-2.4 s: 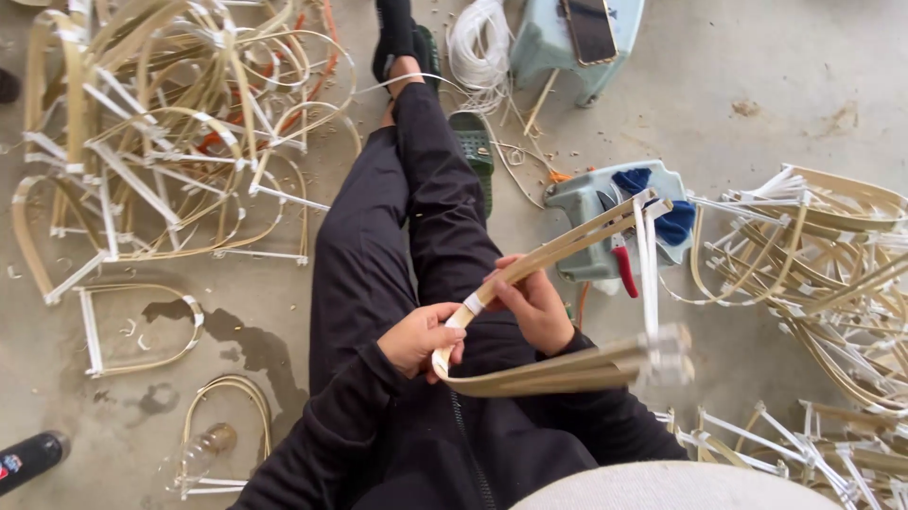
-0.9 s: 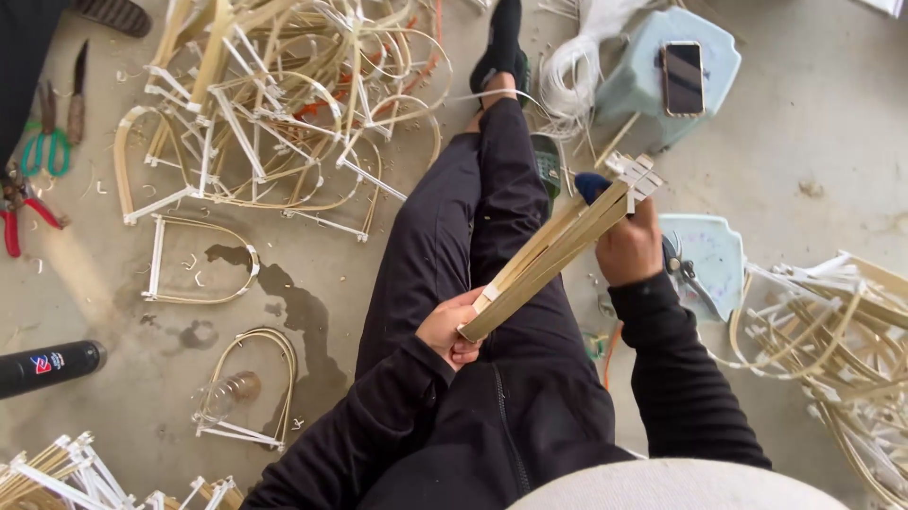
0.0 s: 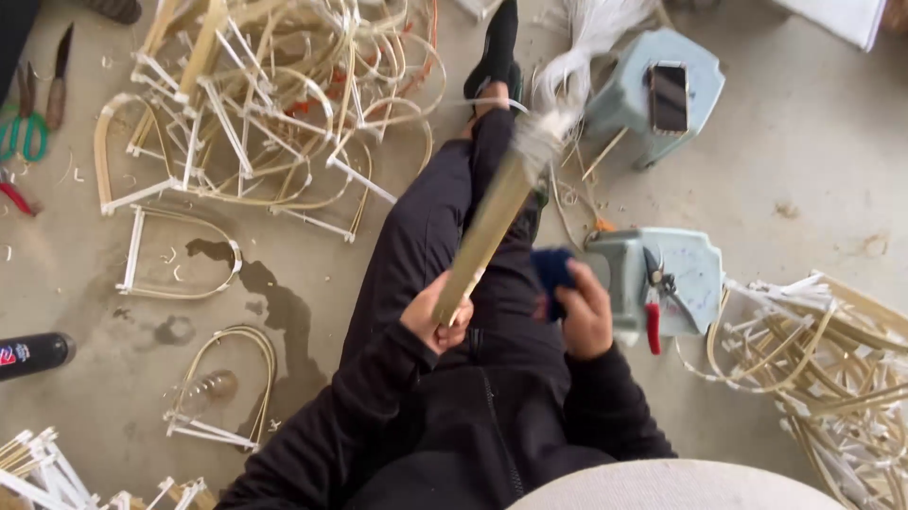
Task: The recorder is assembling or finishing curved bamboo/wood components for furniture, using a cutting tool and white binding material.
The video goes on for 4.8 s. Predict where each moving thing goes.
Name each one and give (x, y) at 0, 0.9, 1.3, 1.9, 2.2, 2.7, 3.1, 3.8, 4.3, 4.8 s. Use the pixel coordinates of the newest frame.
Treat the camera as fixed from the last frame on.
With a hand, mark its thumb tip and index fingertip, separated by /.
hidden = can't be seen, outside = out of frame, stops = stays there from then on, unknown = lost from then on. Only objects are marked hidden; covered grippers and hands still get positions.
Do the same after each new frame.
U-shaped bamboo frame with white crossbar: (497, 220) (497, 314) (496, 297) (564, 232) (548, 290) (549, 265) (531, 286) (501, 260) (504, 324) (472, 332)
dark blue cloth: (553, 275) (481, 292) (478, 275) (524, 259) (560, 231) (548, 239) (501, 296) (701, 286) stops
left hand: (465, 301)/(477, 290) (457, 323)/(471, 306) (460, 317)/(472, 307) (428, 272)/(424, 243) (479, 326)/(497, 317) (484, 323)/(501, 310) (475, 321)/(490, 313) (480, 331)/(505, 336) (441, 257)/(435, 219) (425, 228)/(435, 206)
right hand: (545, 298)/(537, 278) (499, 300)/(484, 281) (476, 315)/(464, 299) (531, 283)/(521, 263) (573, 264)/(570, 250) (534, 291)/(535, 265) (537, 313)/(525, 289) (619, 265)/(609, 232) (579, 326)/(573, 299) (540, 399)/(544, 357)

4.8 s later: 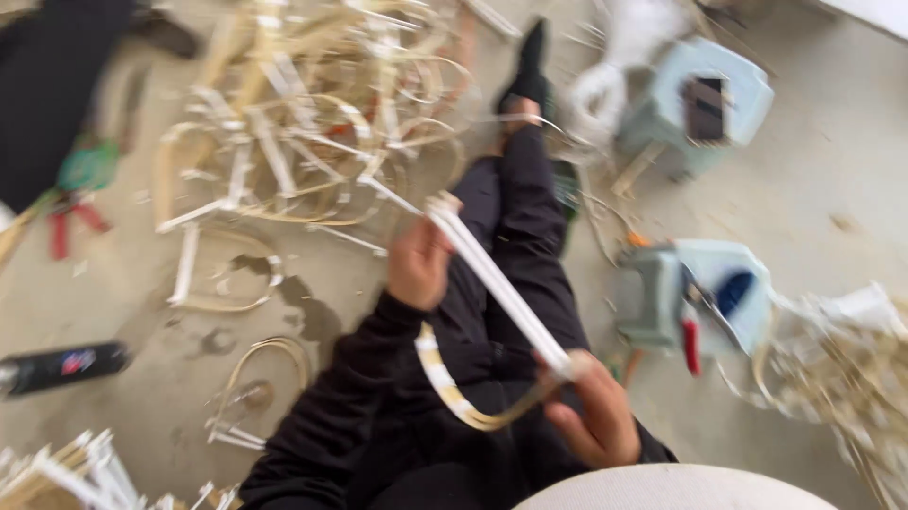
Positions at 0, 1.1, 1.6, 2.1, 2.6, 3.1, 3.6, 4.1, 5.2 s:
U-shaped bamboo frame with white crossbar: (490, 323) (451, 383) (429, 336) (445, 379) (430, 371) (476, 340) (398, 344) (450, 427) (452, 441)
red-handled pruning shears: (697, 309) (697, 309) (697, 309) (697, 309) (697, 309) (697, 309) (704, 317) (581, 370) (556, 364)
left hand: (443, 221)/(453, 200) (516, 292)/(533, 276) (491, 289)/(498, 254) (523, 377)/(521, 366) (529, 387)/(518, 379) (521, 339)/(529, 293) (484, 259)/(501, 229) (518, 315)/(530, 302) (514, 335)/(530, 330)
right hand: (559, 392)/(564, 349) (701, 352)/(738, 326) (670, 333)/(706, 299) (559, 364)/(573, 391) (547, 385)/(550, 403) (641, 304)/(670, 285) (691, 345)/(699, 338) (589, 435)/(580, 360) (571, 408)/(562, 355)

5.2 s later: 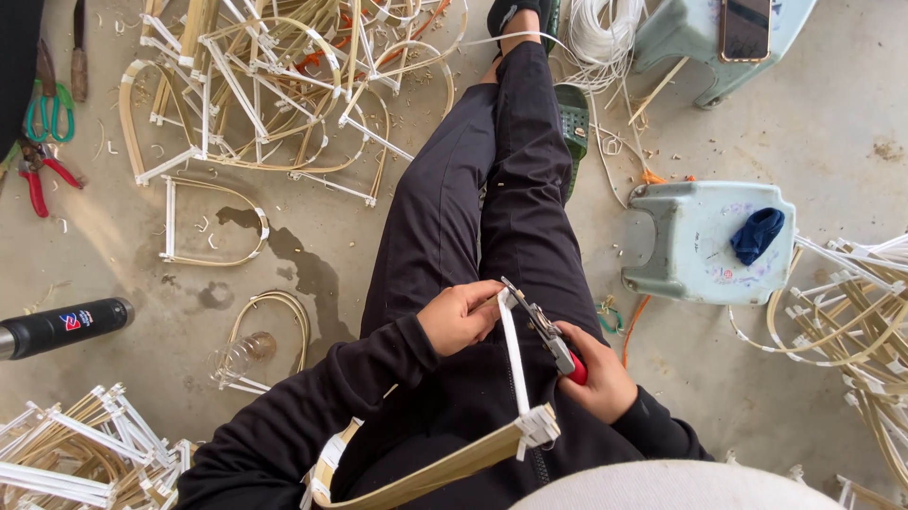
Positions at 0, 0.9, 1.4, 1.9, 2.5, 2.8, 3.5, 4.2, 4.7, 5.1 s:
U-shaped bamboo frame with white crossbar: (440, 418) (436, 317) (410, 383) (419, 315) (392, 366) (394, 364) (413, 308) (439, 421) (447, 407) (332, 97)
red-handled pruning shears: (548, 334) (569, 257) (552, 274) (528, 329) (512, 303) (512, 303) (534, 311) (564, 333) (551, 323) (623, 270)
left hand: (502, 309)/(519, 302) (430, 215)/(486, 249) (508, 347)/(521, 342) (484, 277)/(492, 242) (506, 371)/(504, 355) (510, 367)/(507, 358) (468, 229)/(478, 187) (497, 285)/(515, 280) (501, 292)/(519, 285) (266, 113)/(261, 119)
right hand: (563, 377)/(554, 324) (537, 310)/(530, 279) (530, 350)/(519, 280) (547, 350)/(542, 306) (534, 363)/(552, 388) (531, 360)/(546, 384) (561, 339)/(573, 288) (570, 401)/(562, 313) (558, 373)/(549, 317) (607, 327)/(627, 276)

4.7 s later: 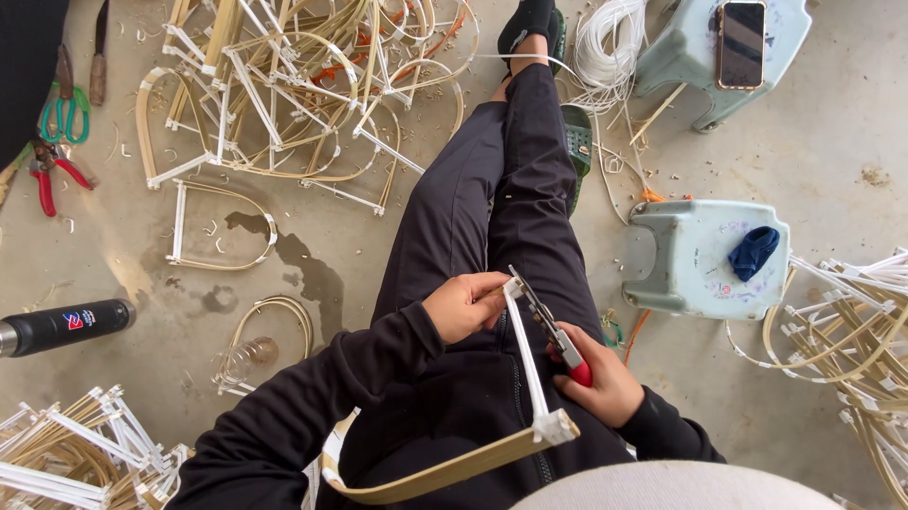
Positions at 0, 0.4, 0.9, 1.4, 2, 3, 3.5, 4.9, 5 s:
U-shaped bamboo frame with white crossbar: (454, 411) (349, 104) hidden hidden hidden (321, 34) stops
U-shaped bamboo frame with white crossbar: hidden hidden (837, 318) (837, 318) (874, 320) (492, 268) (712, 368) (555, 309) (550, 312)
red-handled pruning shears: (555, 331) (626, 281) (709, 261) (734, 266) stops
left hand: (506, 300)/(524, 293) (279, 122)/(274, 127) (464, 263)/(468, 241) (494, 267)/(497, 251) (502, 280)/(503, 263) (489, 242)/(494, 219) (521, 338)/(540, 292) (482, 220)/(481, 191) (475, 220)/(478, 194)
right hand: (561, 382)/(552, 326) (610, 337)/(631, 287) (686, 294)/(739, 275) (698, 389)/(724, 392) (789, 341)/(791, 340) (571, 344)/(588, 318) (636, 296)/(638, 264) (612, 354)/(628, 322) (597, 366)/(621, 319)

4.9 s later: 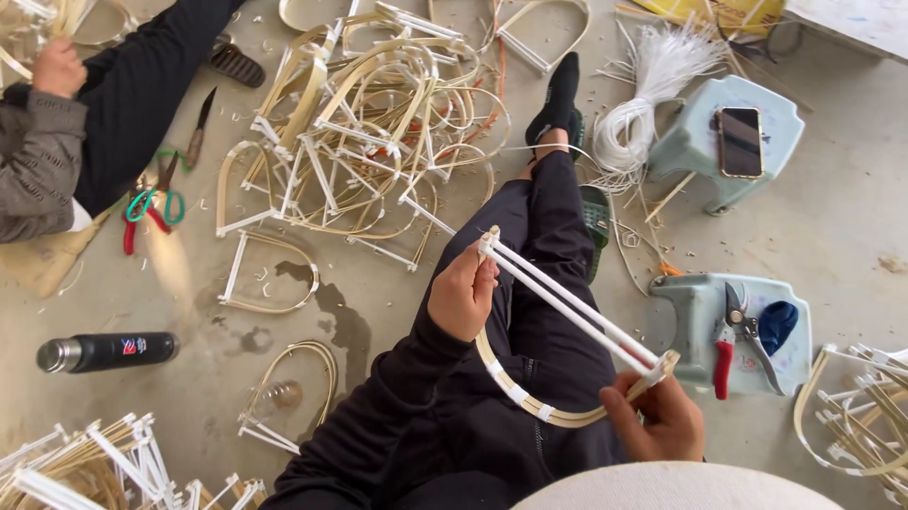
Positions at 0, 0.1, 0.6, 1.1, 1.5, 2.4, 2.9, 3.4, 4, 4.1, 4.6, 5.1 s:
U-shaped bamboo frame with white crossbar: (553, 340) (548, 342) (471, 360) (470, 378) (471, 376) (458, 356) (463, 433) (474, 449) (437, 398) (438, 382) (447, 307) (440, 407)
red-handled pruning shears: (738, 333) (738, 333) (738, 333) (738, 333) (738, 333) (700, 339) (585, 397) (570, 394) (553, 361) (555, 353) (630, 358) (585, 383)
left hand: (490, 258)/(491, 234) (484, 258)/(488, 236) (529, 340)/(535, 323) (541, 401)/(536, 400) (547, 413)/(534, 405) (481, 257)/(500, 233) (522, 335)/(538, 330) (521, 349)/(535, 349) (510, 324)/(522, 323) (508, 326)/(522, 315) (445, 246)/(452, 210) (492, 336)/(501, 297)
right hand: (608, 392)/(623, 362) (594, 403)/(616, 358) (631, 389)/(616, 368) (568, 405)/(580, 436) (559, 412)/(551, 435) (685, 368)/(701, 365) (598, 468)/(584, 385) (575, 451)/(572, 378) (554, 412)/(549, 381) (553, 405)/(545, 380) (628, 388)/(640, 357) (623, 418)/(605, 366)

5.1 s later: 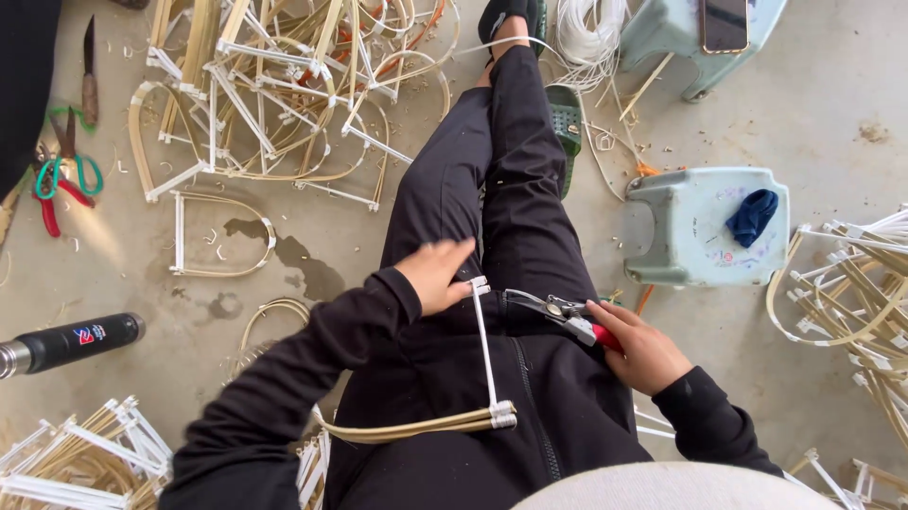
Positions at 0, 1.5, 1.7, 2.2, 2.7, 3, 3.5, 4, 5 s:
U-shaped bamboo frame with white crossbar: (418, 368) (430, 409) (438, 405) (444, 412) (455, 407) (459, 399) (447, 369) (436, 359) (461, 286)
red-handled pruning shears: (572, 317) (589, 333) (572, 330) (574, 338) (569, 334) (555, 326) (572, 298) (572, 302) (702, 242)
left hand: (470, 284)/(475, 241) (497, 292)/(515, 282) (501, 290)/(519, 272) (509, 295)/(523, 284) (514, 295)/(525, 291) (508, 293)/(518, 292) (517, 271)/(531, 267) (522, 278)/(535, 287) (385, 292)/(385, 250)
right hand: (611, 348)/(592, 299) (577, 373)/(573, 333) (577, 390)/(567, 313) (578, 403)/(569, 313) (575, 390)/(569, 311) (565, 365)/(559, 319) (571, 336)/(583, 318) (582, 338)/(586, 300) (771, 223)/(789, 210)

